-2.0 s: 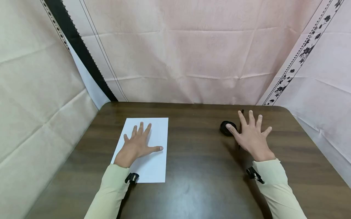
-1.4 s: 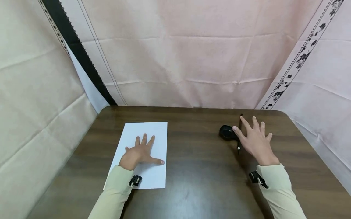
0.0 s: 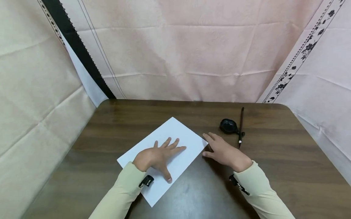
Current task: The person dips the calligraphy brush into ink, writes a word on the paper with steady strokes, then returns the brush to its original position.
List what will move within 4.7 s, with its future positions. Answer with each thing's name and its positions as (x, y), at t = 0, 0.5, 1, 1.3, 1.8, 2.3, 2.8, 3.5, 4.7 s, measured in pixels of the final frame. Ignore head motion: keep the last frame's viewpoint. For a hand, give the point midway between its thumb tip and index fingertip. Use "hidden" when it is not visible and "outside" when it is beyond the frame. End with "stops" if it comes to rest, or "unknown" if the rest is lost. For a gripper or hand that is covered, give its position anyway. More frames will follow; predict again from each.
white sheet of paper: (163, 158) (168, 159) (170, 157) (174, 150) (184, 150) (190, 155) (194, 159) (194, 162) (196, 162)
left hand: (178, 164) (181, 170) (173, 159) (163, 153) (156, 148) (160, 151) (163, 156) (164, 158) (163, 153)
right hand: (202, 143) (201, 150) (204, 155) (208, 160) (215, 169) (214, 161) (238, 115) (243, 122) (242, 121)

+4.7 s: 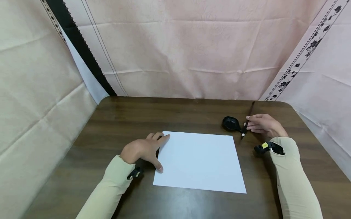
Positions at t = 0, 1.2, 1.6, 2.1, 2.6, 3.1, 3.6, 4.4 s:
white sheet of paper: (199, 161) (206, 160) stops
dark calligraphy brush: (248, 120) (242, 107) (236, 109) (233, 107) (217, 114) (207, 121) (201, 123) (200, 123)
right hand: (244, 119) (237, 108) (228, 110) (221, 111) (204, 121) (194, 129) (190, 130) (189, 131)

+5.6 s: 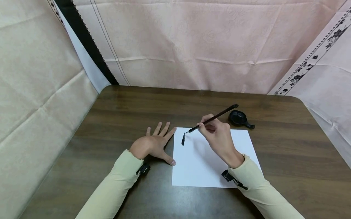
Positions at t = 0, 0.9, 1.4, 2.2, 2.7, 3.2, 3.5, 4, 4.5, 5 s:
dark calligraphy brush: (212, 119) (208, 121) (207, 121) (212, 118) (217, 114) (222, 119) (219, 122) stops
right hand: (198, 125) (197, 128) (198, 130) (200, 126) (202, 121) (208, 124) (206, 127) (206, 128) (206, 131) (207, 131)

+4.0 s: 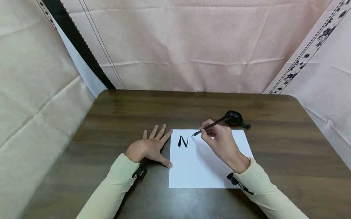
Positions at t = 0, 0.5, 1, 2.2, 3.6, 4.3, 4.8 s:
dark calligraphy brush: (212, 125) (210, 125) (211, 124) (230, 119) (220, 125) (218, 125) (227, 121)
right hand: (201, 131) (201, 134) (202, 134) (214, 124) (210, 129) (209, 134) (215, 128)

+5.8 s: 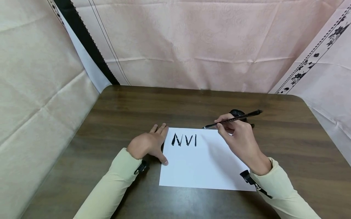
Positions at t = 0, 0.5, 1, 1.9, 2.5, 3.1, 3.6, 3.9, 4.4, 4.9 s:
dark calligraphy brush: (232, 120) (229, 122) (224, 125) stops
right hand: (216, 124) (213, 127) (211, 130) (209, 131) (209, 132) (211, 133) (210, 130) (213, 130) (213, 133) (210, 134)

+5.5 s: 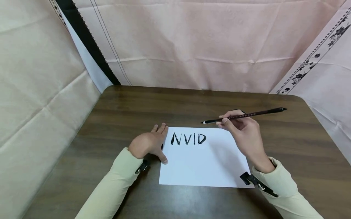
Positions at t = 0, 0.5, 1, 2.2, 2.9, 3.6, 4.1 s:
dark calligraphy brush: (243, 116) (241, 119) (239, 118) (233, 122) stops
right hand: (220, 120) (221, 124) (223, 125) (219, 128) (219, 129) stops

